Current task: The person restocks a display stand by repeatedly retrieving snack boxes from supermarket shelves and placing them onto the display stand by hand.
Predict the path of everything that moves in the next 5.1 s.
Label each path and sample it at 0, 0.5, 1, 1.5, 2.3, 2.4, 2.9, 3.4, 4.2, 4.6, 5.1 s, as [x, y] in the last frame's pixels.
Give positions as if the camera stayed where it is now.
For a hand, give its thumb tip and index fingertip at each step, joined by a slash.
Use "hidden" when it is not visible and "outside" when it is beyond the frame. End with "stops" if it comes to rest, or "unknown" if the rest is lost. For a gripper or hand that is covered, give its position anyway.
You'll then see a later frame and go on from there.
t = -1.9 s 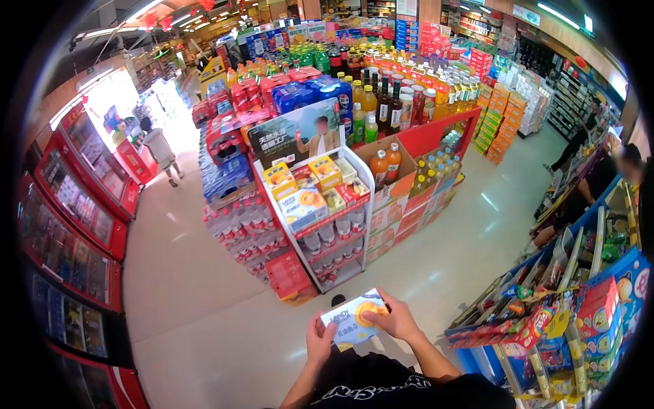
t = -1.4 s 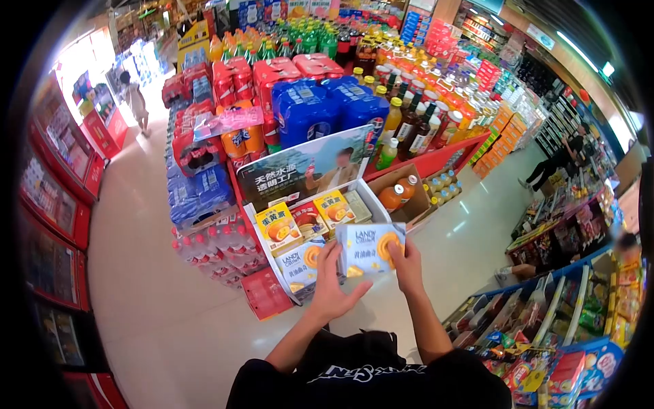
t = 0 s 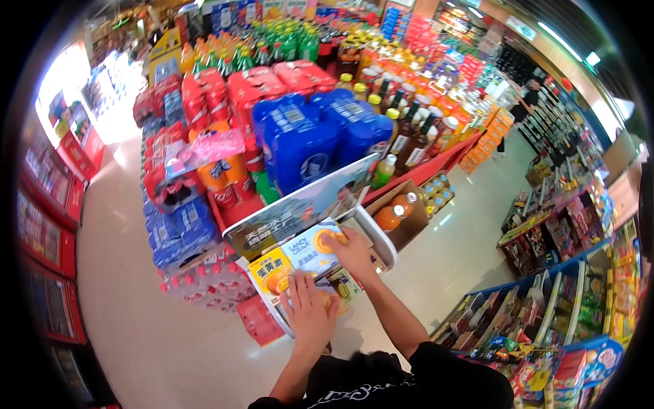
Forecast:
left hand: [335, 303]/[306, 277] [399, 373]/[393, 342] outside outside unknown
right hand: [325, 237]/[332, 234] [416, 346]/[414, 336] outside outside outside outside outside outside outside unknown

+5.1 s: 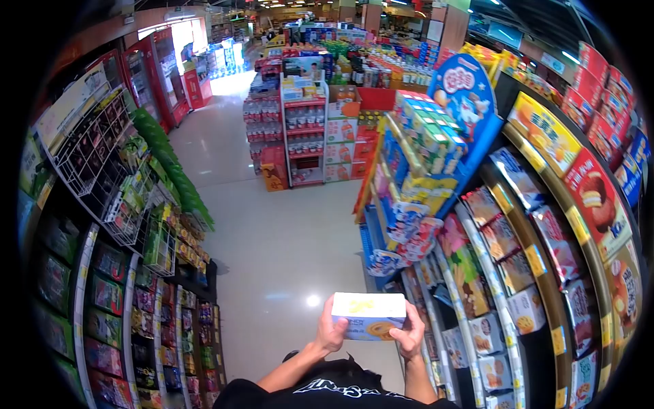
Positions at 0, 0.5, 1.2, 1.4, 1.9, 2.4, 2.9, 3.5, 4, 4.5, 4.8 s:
light blue Landy Castle butter cookie box: [369, 316] [286, 242] [284, 154] [290, 139] [307, 99] [316, 90] stops
left hand: [345, 320]/[339, 294] [267, 236]/[266, 236] [272, 146]/[273, 156] [280, 130]/[281, 140] [297, 96]/[293, 96] [310, 91]/[305, 84] [305, 92]/[302, 85] stops
right hand: [391, 333]/[399, 301] [303, 238]/[305, 225] [296, 143]/[299, 143] [300, 132]/[305, 133] [315, 95]/[318, 96] [324, 89]/[325, 91] [317, 86]/[320, 89] stops

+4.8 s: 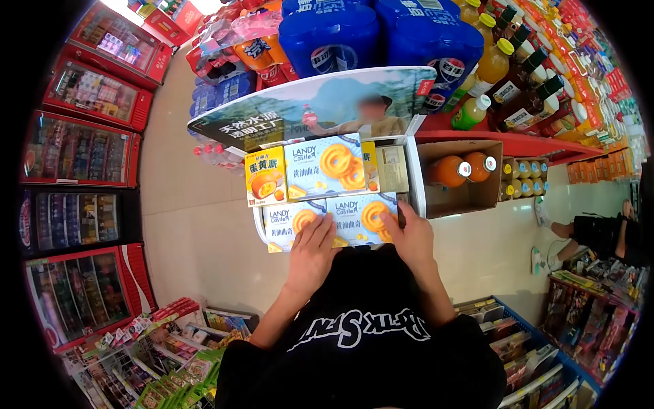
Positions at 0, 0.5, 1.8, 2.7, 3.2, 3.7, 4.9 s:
left hand: [336, 251]/[333, 225] [337, 249]/[334, 224] [337, 249]/[332, 224] [337, 249]/[333, 224] [336, 249]/[332, 225] [335, 249]/[331, 225] [333, 278]/[317, 251]
right hand: [383, 216]/[397, 205] [382, 215]/[395, 204] [382, 214]/[395, 205] [384, 215]/[397, 205] [381, 214]/[395, 205] [382, 215]/[388, 205] [375, 235]/[391, 201]

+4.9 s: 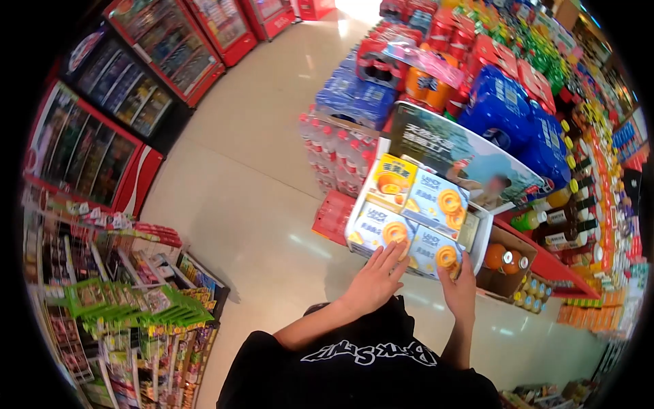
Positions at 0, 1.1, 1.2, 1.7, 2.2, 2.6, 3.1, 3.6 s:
left hand: [400, 286]/[407, 258] outside outside outside outside outside unknown
right hand: [443, 269]/[465, 251] outside outside outside outside outside unknown

